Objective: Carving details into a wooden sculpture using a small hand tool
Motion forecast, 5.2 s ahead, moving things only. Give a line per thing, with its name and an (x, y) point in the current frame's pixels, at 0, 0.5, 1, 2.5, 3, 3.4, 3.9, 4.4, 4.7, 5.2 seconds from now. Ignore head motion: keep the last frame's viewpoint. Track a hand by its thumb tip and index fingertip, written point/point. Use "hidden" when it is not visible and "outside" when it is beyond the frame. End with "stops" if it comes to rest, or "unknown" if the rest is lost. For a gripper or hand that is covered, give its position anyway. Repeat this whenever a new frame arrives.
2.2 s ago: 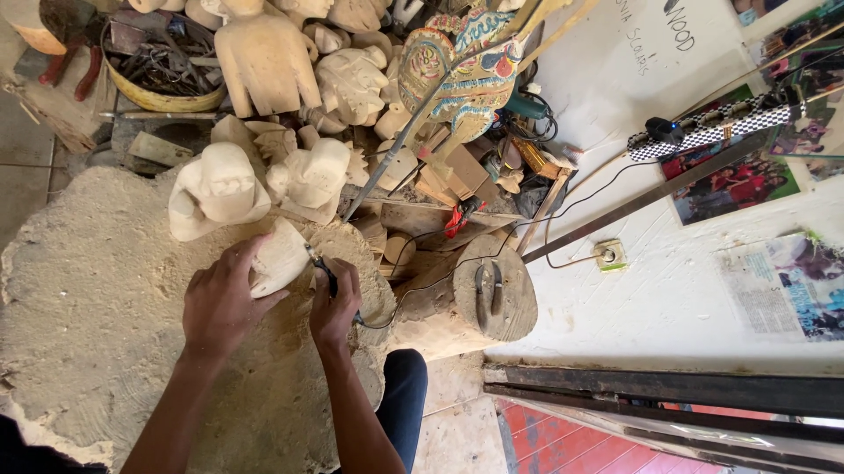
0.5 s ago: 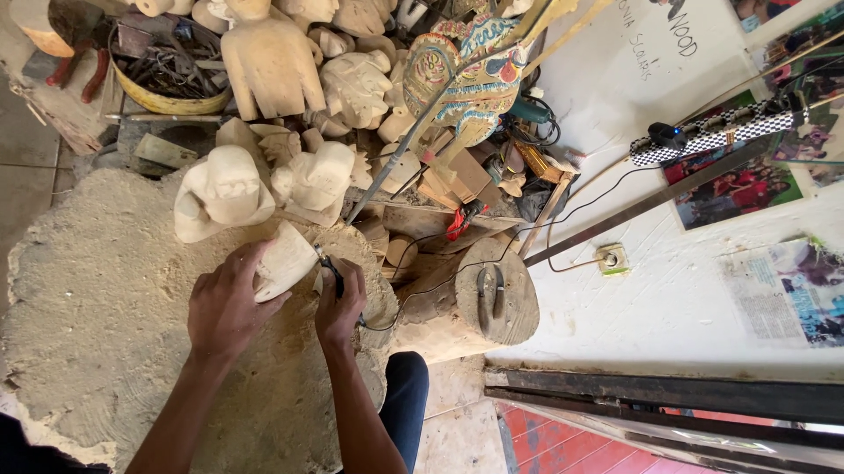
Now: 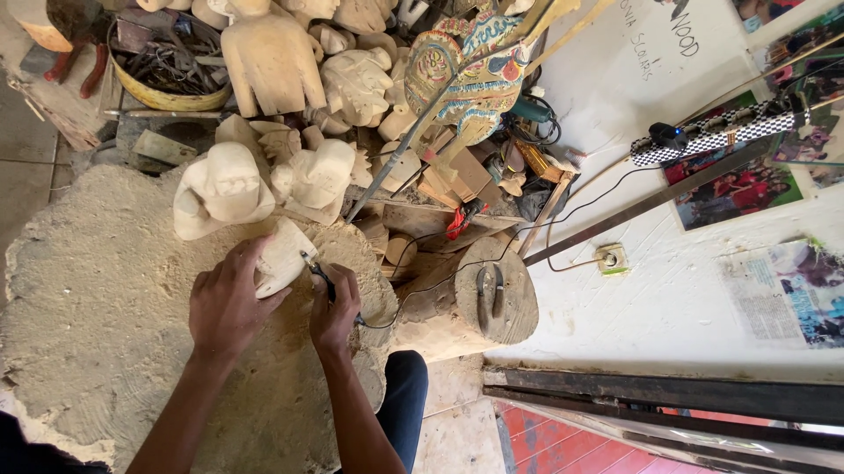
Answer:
left hand: (289, 291)/(266, 235) (286, 292)/(248, 240) (288, 288)/(249, 239) (286, 290)/(249, 240) (284, 291)/(248, 243) (284, 293)/(248, 241) (285, 291)/(248, 240) (284, 291)/(249, 242) (283, 290)/(247, 242) (284, 291)/(261, 247)
right hand: (317, 274)/(321, 269) (319, 268)/(324, 261) (312, 267)/(321, 268) (315, 271)/(320, 271) (310, 272)/(318, 272) (307, 275)/(314, 273) (299, 280)/(311, 278) (317, 270)/(323, 269) stops

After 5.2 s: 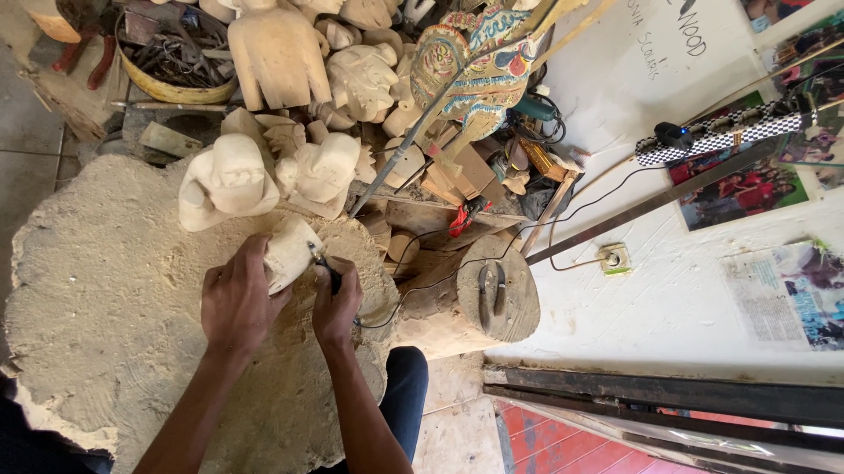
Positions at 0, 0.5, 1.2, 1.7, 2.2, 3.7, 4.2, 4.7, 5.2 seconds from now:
left hand: (286, 284)/(264, 240) (271, 271)/(260, 234) (283, 283)/(261, 240) (281, 280)/(268, 237) (284, 284)/(268, 237) (291, 279)/(266, 230) (283, 283)/(280, 221) (287, 280)/(284, 229) (289, 283)/(286, 227)

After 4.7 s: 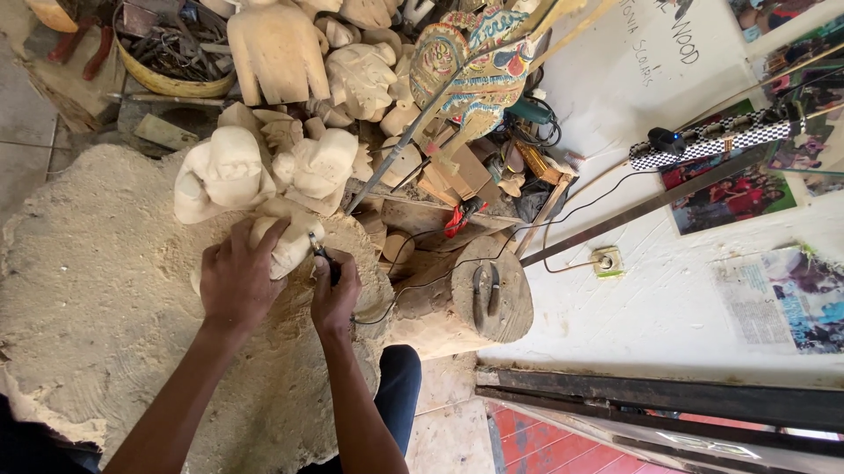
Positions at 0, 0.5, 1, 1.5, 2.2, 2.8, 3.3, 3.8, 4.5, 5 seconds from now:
right hand: (320, 257)/(325, 253) (320, 258)/(325, 255) (318, 260)/(323, 256) (317, 261)/(321, 258) (315, 265)/(320, 263) (322, 259)/(322, 257) (320, 257)/(316, 258) (317, 257)/(316, 258) (311, 264)/(312, 264) (306, 268)/(307, 269)

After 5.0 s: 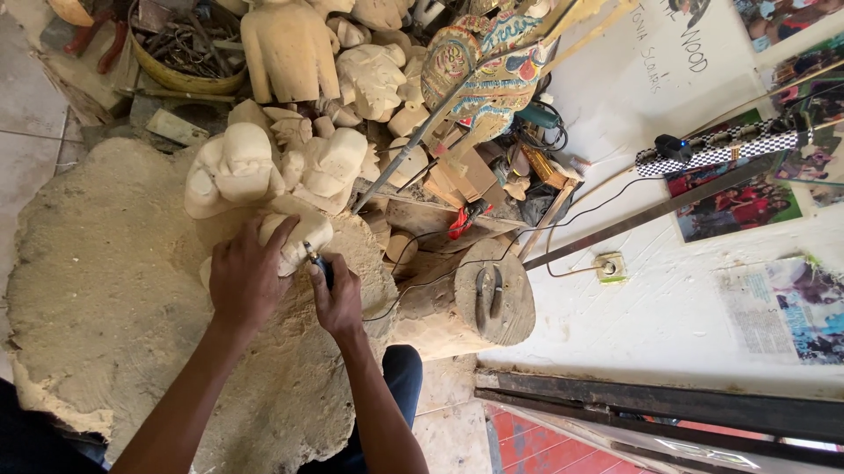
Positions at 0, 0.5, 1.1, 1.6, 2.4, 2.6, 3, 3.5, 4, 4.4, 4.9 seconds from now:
corded rotary carving tool: (323, 267) (331, 260) (342, 262) (341, 264) (335, 263) (331, 265) (330, 264) (330, 269) (328, 273) (339, 270) (335, 270)
left hand: (289, 276)/(292, 217) (291, 274)/(294, 217) (323, 281)/(282, 212) (304, 266)/(262, 209) (296, 276)/(282, 209) (295, 274)/(284, 210) (284, 268)/(286, 212) (293, 275)/(284, 207) (294, 278)/(285, 210) (287, 266)/(286, 215) (293, 278)/(287, 213)
right hand: (311, 266)/(312, 267) (321, 258)/(317, 257) (351, 260)/(334, 263) (350, 262)/(337, 265) (335, 259)/(327, 263) (335, 260)/(326, 265) (332, 260)/(325, 262) (330, 262)/(322, 265) (325, 267)/(319, 265) (340, 264)/(334, 267) (334, 265)/(329, 266)

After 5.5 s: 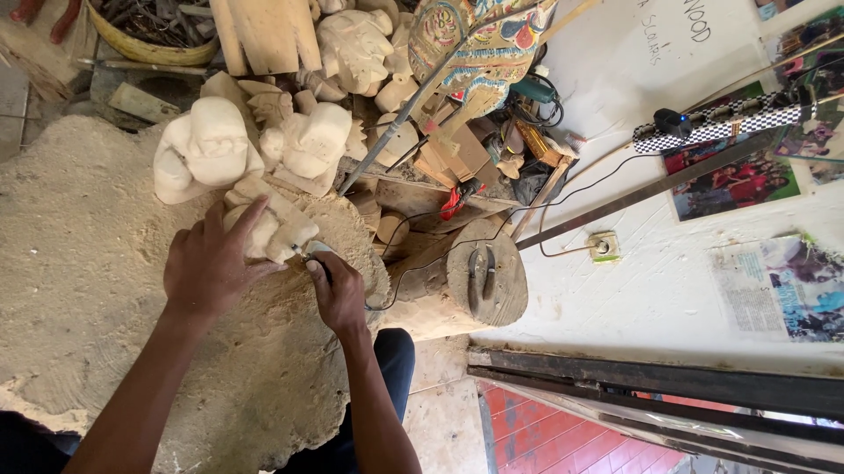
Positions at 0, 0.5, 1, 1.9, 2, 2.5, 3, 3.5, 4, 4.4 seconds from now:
corded rotary carving tool: (318, 266) (322, 257) (318, 264) (310, 270) (310, 270) (321, 258) (330, 250) (320, 256) stops
left hand: (277, 265)/(265, 196) (275, 264)/(263, 196) (276, 263)/(263, 196) (274, 264)/(262, 197) (279, 264)/(265, 194) (286, 268)/(256, 190) (295, 265)/(234, 181) (297, 261)/(234, 187) stops
right hand: (313, 257)/(308, 258) (318, 249)/(315, 249) (312, 258)/(309, 257) (303, 265)/(300, 264) (306, 264)/(303, 262) (316, 251)/(313, 249) (329, 246)/(327, 242) (315, 248)/(313, 245) (311, 256)/(310, 253) (314, 254)/(310, 252)

